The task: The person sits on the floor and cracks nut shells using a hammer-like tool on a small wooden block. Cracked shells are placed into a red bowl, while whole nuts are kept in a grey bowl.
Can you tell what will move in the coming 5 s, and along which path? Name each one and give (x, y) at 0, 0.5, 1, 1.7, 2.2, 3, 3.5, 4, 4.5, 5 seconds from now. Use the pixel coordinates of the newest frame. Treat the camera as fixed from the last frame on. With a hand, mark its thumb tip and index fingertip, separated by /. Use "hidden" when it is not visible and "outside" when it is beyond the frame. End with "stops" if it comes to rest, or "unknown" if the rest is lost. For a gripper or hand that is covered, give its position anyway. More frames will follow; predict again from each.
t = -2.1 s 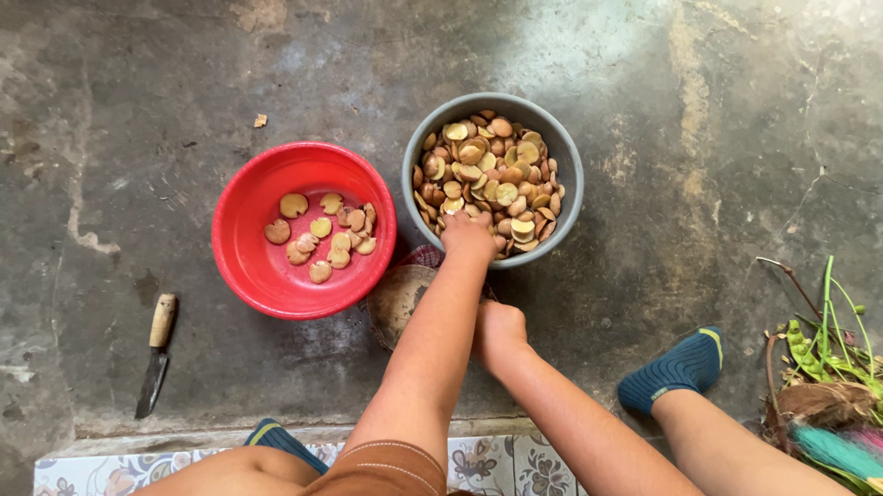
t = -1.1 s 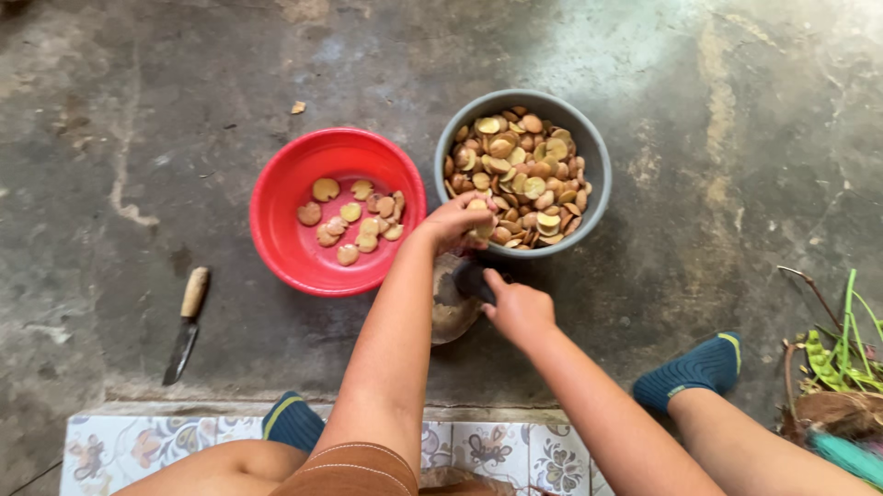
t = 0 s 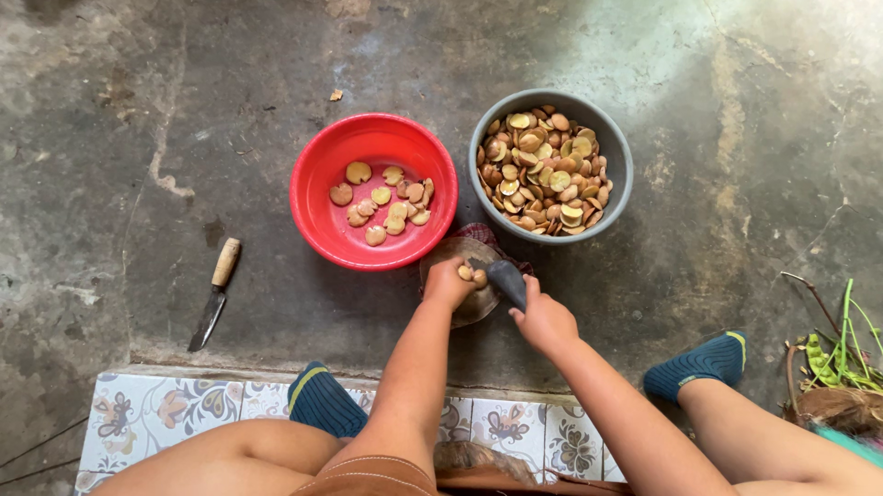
handful of brown nuts: (469, 274) (453, 265) (453, 286) (450, 286) (449, 288) (453, 283) (452, 280) (452, 285) (457, 274) (462, 263)
left hand: (479, 282)/(468, 270) (466, 277)/(461, 269) (465, 267)/(462, 269) (458, 266)/(456, 270) (457, 265)/(457, 267) (459, 269)/(458, 268) (458, 262)/(455, 263) (457, 266)/(454, 266) (484, 292)/(484, 269) (487, 280)/(482, 276)
right hand: (512, 312)/(529, 274) (509, 319)/(508, 275) (507, 311)/(511, 269) (511, 311)/(518, 270) (509, 309)/(506, 268) (522, 315)/(524, 277) (517, 310)/(519, 273) (520, 316)/(512, 280) (527, 305)/(524, 266) (528, 301)/(523, 265)

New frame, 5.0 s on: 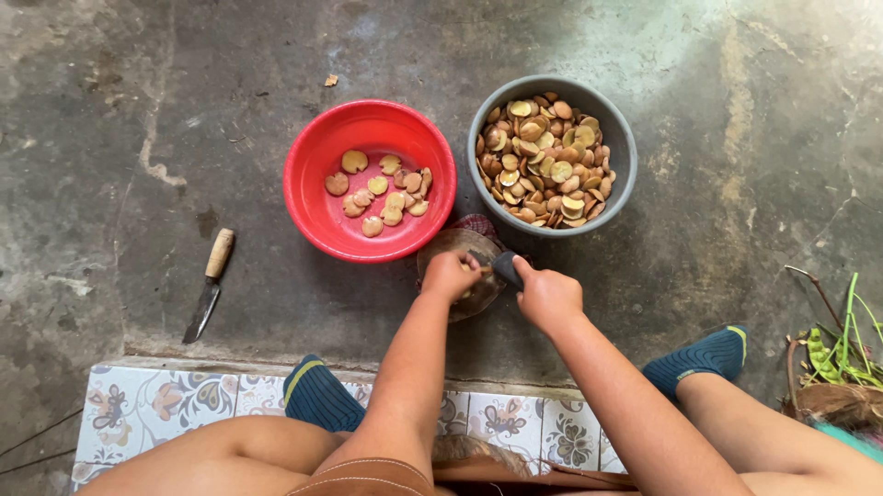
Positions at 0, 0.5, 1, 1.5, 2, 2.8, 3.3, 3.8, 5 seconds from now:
dark stone pestle: (508, 269) (510, 270) (507, 265) (508, 263) (505, 264) (497, 254) (489, 259) (490, 268) (504, 266)
flat brown nut: hidden hidden hidden (494, 282) (486, 278) (476, 266) (476, 266) hidden (485, 275)
left hand: (480, 274)/(475, 270) (451, 220)/(455, 220) (474, 260)/(469, 246) (477, 259)/(466, 252) (489, 289)/(480, 277) (459, 265)/(449, 261) (452, 259)/(452, 254) (453, 259)/(451, 255) (480, 277)/(474, 271)
right hand: (521, 297)/(517, 259) (520, 298)/(518, 260) (516, 293)/(517, 254) (517, 294)/(518, 254) (515, 294)/(517, 255) (504, 291)/(515, 248) (501, 299)/(502, 256) (503, 302)/(503, 259) (520, 295)/(514, 256)

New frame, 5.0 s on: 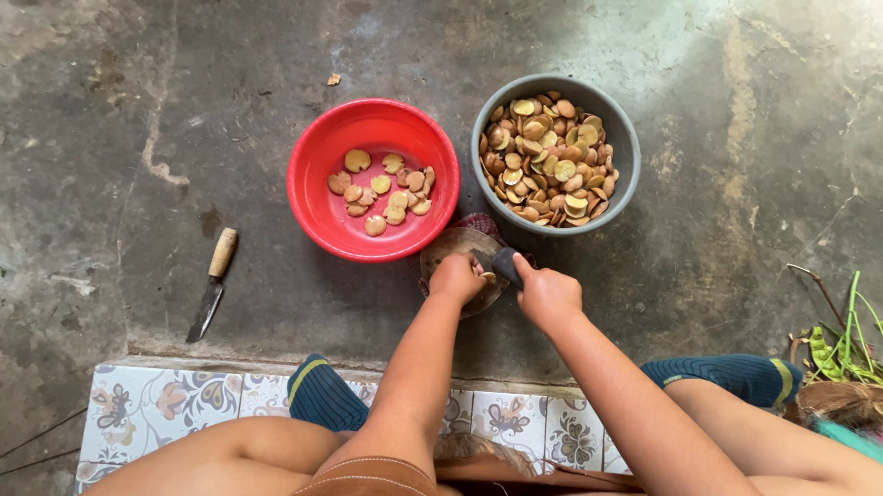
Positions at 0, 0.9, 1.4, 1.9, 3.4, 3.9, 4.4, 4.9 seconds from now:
dark stone pestle: (506, 266) (509, 267) (506, 253) (485, 260) (500, 267) (490, 261) (488, 274) (510, 264)
left hand: (483, 277)/(476, 272) (484, 268)/(481, 254) (463, 276)/(452, 257) (451, 276)/(445, 261) (449, 274)/(449, 260) (449, 274)/(451, 260) (449, 275)/(451, 261) (478, 277)/(467, 262)
right hand: (522, 296)/(517, 256) (522, 295)/(522, 256) (511, 281)/(522, 240) (493, 295)/(505, 247) (508, 303)/(519, 263) (499, 298)/(506, 257) (500, 308)/(498, 265) (517, 295)/(520, 252)

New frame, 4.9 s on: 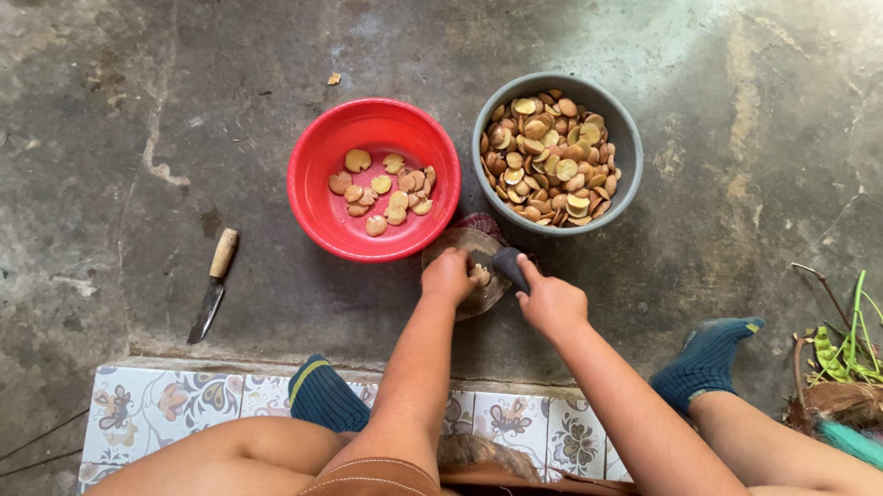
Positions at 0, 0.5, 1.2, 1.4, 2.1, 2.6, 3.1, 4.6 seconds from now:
dark stone pestle: (510, 267) (509, 266) (510, 266) (512, 267) (490, 259) (484, 252) (496, 259) (482, 274)
left hand: (478, 280)/(467, 265) (480, 224)/(465, 229) (482, 258)/(479, 251) (476, 283)/(478, 274) (469, 282)/(451, 268) (470, 284)/(451, 268) (471, 285)/(450, 267) (452, 271)/(445, 264)
right hand: (518, 298)/(520, 255) (519, 297)/(521, 256) (519, 297)/(523, 256) (518, 294)/(525, 252) (496, 294)/(514, 251) (491, 292)/(501, 247) (502, 298)/(517, 259) (499, 310)/(493, 266)

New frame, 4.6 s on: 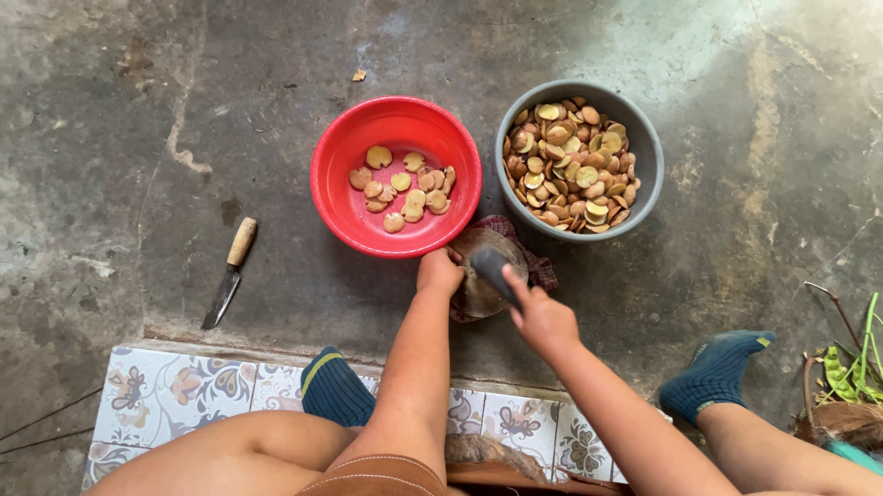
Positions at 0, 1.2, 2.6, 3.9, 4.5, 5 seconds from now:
dark stone pestle: (495, 274) (510, 272) (522, 270) (525, 271) (495, 274) (498, 273)
flat brown nut: (488, 273) (488, 273) (490, 283) (426, 200) stops
left hand: (463, 270)/(457, 262) (463, 261)/(459, 256) (494, 273)/(488, 267) (488, 285)/(467, 249) (450, 271)/(451, 261) (460, 274)/(453, 267)
right hand: (510, 311)/(506, 267) (520, 307)/(529, 269) (532, 299)/(535, 259) (531, 297)/(541, 259) (505, 309)/(505, 267) (506, 307)/(513, 266)

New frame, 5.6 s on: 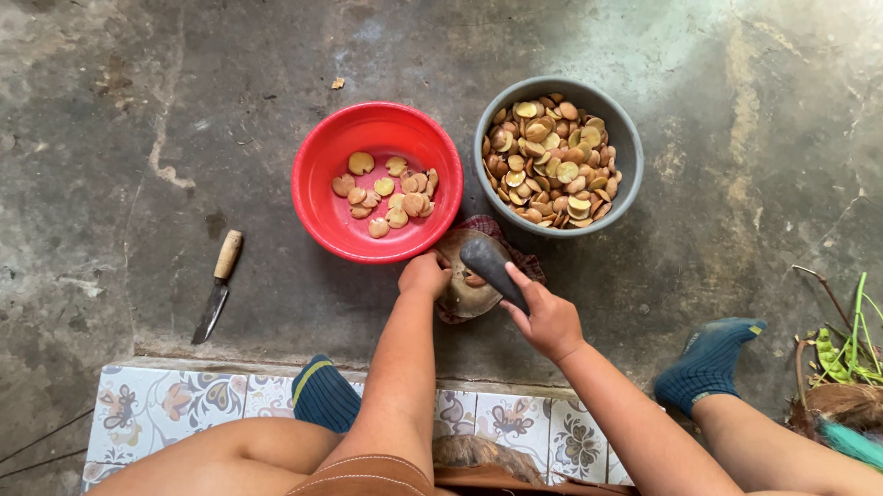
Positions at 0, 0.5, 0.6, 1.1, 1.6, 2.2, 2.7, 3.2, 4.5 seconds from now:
dark stone pestle: (491, 270) (494, 269) (484, 280) (506, 271) (510, 268) (513, 267) (513, 267) (486, 275) (494, 251)
flat brown nut: (475, 278) (475, 278) (476, 278) (480, 279) (480, 277) (402, 206) (344, 175) stops
left hand: (449, 272)/(444, 267) (447, 269)/(445, 264) (446, 266)/(445, 262) (469, 278)/(462, 262) (482, 279)/(471, 267) (435, 221)/(410, 208) (475, 270)/(468, 229) (465, 288)/(445, 263) (465, 285)/(442, 269)
right hand: (504, 307)/(512, 266) (506, 305)/(515, 264) (502, 314)/(500, 276) (514, 302)/(521, 260) (518, 299)/(524, 258) (521, 298)/(529, 257) (517, 292)/(530, 255) (497, 310)/(502, 266) (501, 290)/(516, 249)

